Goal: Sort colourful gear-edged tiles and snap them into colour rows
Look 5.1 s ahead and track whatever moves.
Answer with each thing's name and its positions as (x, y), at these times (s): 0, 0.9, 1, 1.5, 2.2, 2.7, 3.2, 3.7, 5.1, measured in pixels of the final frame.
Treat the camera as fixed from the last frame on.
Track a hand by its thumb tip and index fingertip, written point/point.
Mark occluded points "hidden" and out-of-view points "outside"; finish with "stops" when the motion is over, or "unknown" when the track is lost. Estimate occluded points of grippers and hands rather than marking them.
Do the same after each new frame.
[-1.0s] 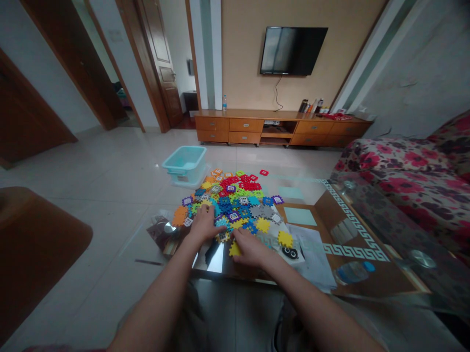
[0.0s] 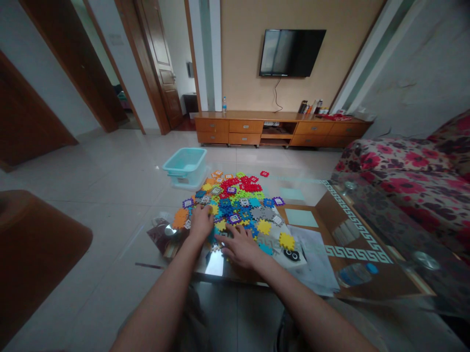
yellow gear tile: (213, 208) (211, 210) (211, 210) (234, 217) (236, 218) (244, 219) (244, 220) (245, 221) (251, 217)
yellow gear tile: (264, 227) (264, 227) (264, 227) (263, 226) (260, 218) (247, 219) (246, 220) (247, 221) (252, 217)
left hand: (211, 215)/(212, 209) (214, 215)/(209, 200) (214, 215)/(210, 201) (233, 219)/(231, 210) (237, 216)/(235, 212) (246, 218)/(243, 213) (246, 219)/(241, 215) (247, 220)/(242, 216) (249, 221)/(246, 221)
right hand: (223, 249)/(216, 237) (274, 225)/(273, 217) (275, 226)/(274, 217) (266, 230)/(264, 217) (259, 225)/(259, 212) (251, 226)/(246, 211) (249, 229)/(244, 212) (249, 230)/(244, 214) (253, 225)/(249, 211)

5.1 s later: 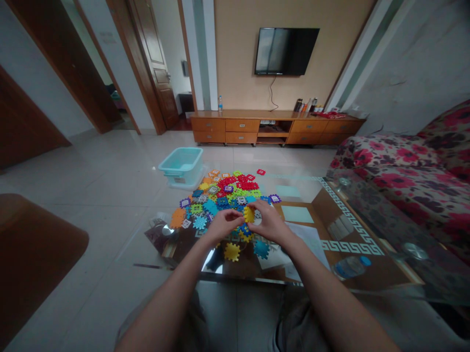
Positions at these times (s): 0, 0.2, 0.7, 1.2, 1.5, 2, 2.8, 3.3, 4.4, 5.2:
yellow gear tile: (248, 214) (248, 215) (247, 217) (243, 218) (241, 207) (241, 206) (237, 210) (238, 212) (240, 210) (245, 213)
yellow gear tile: (249, 214) (249, 215) (248, 217) (244, 218) (242, 207) (241, 206) (238, 210) (238, 212) (240, 210) (245, 213)
left hand: (246, 218)/(244, 218) (247, 220)/(245, 222) (245, 220)/(245, 224) (248, 220)/(246, 221) (243, 212)/(243, 211) (242, 212)/(241, 206) (239, 215)/(239, 208) (242, 216)/(238, 211) (241, 213)/(241, 209) (247, 214)/(246, 215)
right hand: (250, 222)/(246, 208) (249, 223)/(245, 209) (247, 224)/(243, 210) (247, 227)/(240, 213) (246, 215)/(246, 201) (253, 208)/(251, 206) (249, 213)/(245, 211) (246, 214)/(245, 211) (249, 211)/(245, 209) (249, 209)/(247, 206)

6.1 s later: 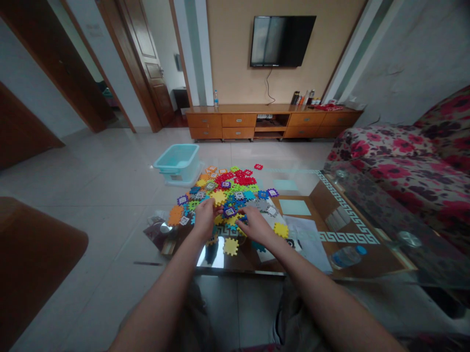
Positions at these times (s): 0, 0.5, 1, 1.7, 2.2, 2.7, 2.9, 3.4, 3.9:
yellow gear tile: (218, 198) (218, 199) (214, 207) (226, 216) (232, 219) (231, 219) (232, 220) (235, 218) (237, 208)
yellow gear tile: (218, 198) (218, 199) (215, 207) (226, 216) hidden hidden hidden hidden hidden
yellow gear tile: (234, 220) (229, 221) (239, 215) (241, 210) (235, 215) (232, 214) (233, 216) (237, 218) (239, 208)
left hand: (216, 199)/(216, 201) (218, 200)/(217, 197) (215, 197)/(220, 204) (233, 203)/(231, 209) (238, 204)/(246, 212) (239, 222)/(242, 219) (234, 220)/(241, 216) (239, 208)/(247, 212) (234, 200)/(243, 208)
right hand: (238, 220)/(238, 213) (233, 227)/(234, 218) (238, 217)/(240, 209) (247, 206)/(248, 200) (239, 206)/(242, 208) (240, 216)/(235, 203) (241, 225)/(231, 205) (235, 228)/(230, 208) (238, 220)/(234, 200)

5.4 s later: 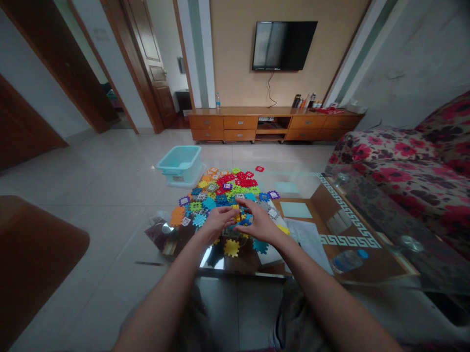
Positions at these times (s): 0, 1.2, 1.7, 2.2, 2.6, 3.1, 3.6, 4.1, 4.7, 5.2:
yellow gear tile: (236, 213) (245, 208) (240, 205) (241, 206) (243, 207) (244, 208) (245, 216) (243, 217) (242, 207) (239, 210)
left hand: (240, 211)/(236, 211) (243, 208)/(242, 208) (239, 206)/(236, 205) (240, 207)/(237, 206) (241, 208)/(239, 207) (242, 216)/(239, 205) (235, 223)/(242, 211) (236, 224)/(241, 213) (237, 207)/(242, 211) (236, 209)/(241, 212)
right hand: (238, 225)/(235, 202) (250, 206)/(248, 209) (244, 215)/(245, 200) (246, 215)/(246, 201) (247, 215)/(247, 202) (251, 218)/(249, 204) (253, 224)/(247, 212) (252, 225)/(246, 213) (249, 216)/(243, 202) (248, 219)/(240, 204)

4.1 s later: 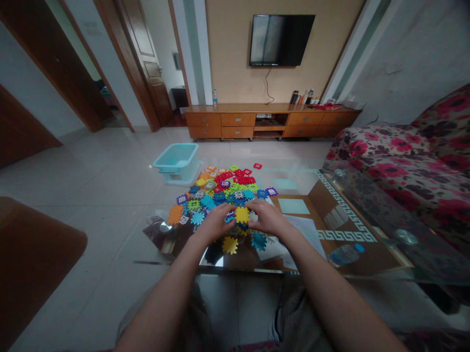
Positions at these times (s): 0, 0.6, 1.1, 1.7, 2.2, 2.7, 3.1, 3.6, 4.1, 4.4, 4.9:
yellow gear tile: (242, 214) (240, 204) (237, 207) (236, 208) (236, 209) (235, 209) (235, 208) (236, 208) (233, 203) (239, 212) (239, 216)
yellow gear tile: (242, 214) (241, 204) (238, 207) (238, 208) (238, 209) (237, 209) (238, 208) (239, 208) (242, 205) (252, 196) (243, 207)
left hand: (235, 221)/(239, 210) (235, 204)/(240, 208) (234, 206)/(239, 209) (235, 210)/(239, 214) (236, 212)/(239, 214) (238, 214)/(237, 215) (239, 215)/(236, 215) (240, 215)/(236, 215) (237, 209)/(235, 209) (241, 220)/(240, 221) (238, 215)/(238, 222)
right hand: (251, 222)/(244, 210) (247, 213)/(241, 199) (246, 216)/(238, 201) (245, 218)/(238, 201) (245, 219)/(237, 202) (244, 219)/(237, 197) (242, 219)/(234, 200) (243, 219)/(236, 201) (243, 214)/(241, 196) (252, 197)/(252, 199) (246, 208)/(241, 202)

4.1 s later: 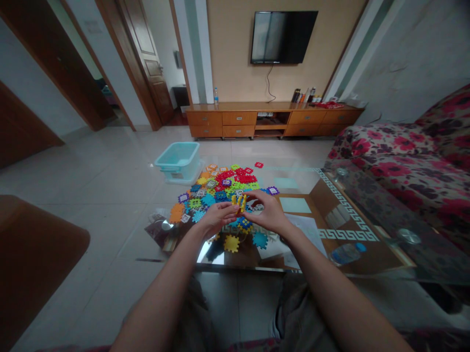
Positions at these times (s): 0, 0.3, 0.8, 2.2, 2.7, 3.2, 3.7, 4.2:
yellow gear tile: (235, 201) (241, 210) (240, 214) (240, 209) (237, 209) (238, 215) stops
yellow gear tile: (244, 203) (253, 195) (244, 205) (242, 209) (238, 209) (240, 215) stops
left hand: (239, 207)/(236, 207) (243, 218)/(242, 219) (240, 214)/(239, 220) (240, 211)/(241, 217) (241, 215)/(237, 221) (241, 220)/(236, 228) (239, 209)/(242, 213) (242, 212)/(241, 216)
right hand: (245, 212)/(243, 194) (253, 196)/(254, 198) (247, 207)/(243, 200) (241, 221)/(233, 198) (234, 226)/(230, 199) (237, 229)/(229, 205) (239, 225)/(232, 202) (236, 228)/(230, 204)

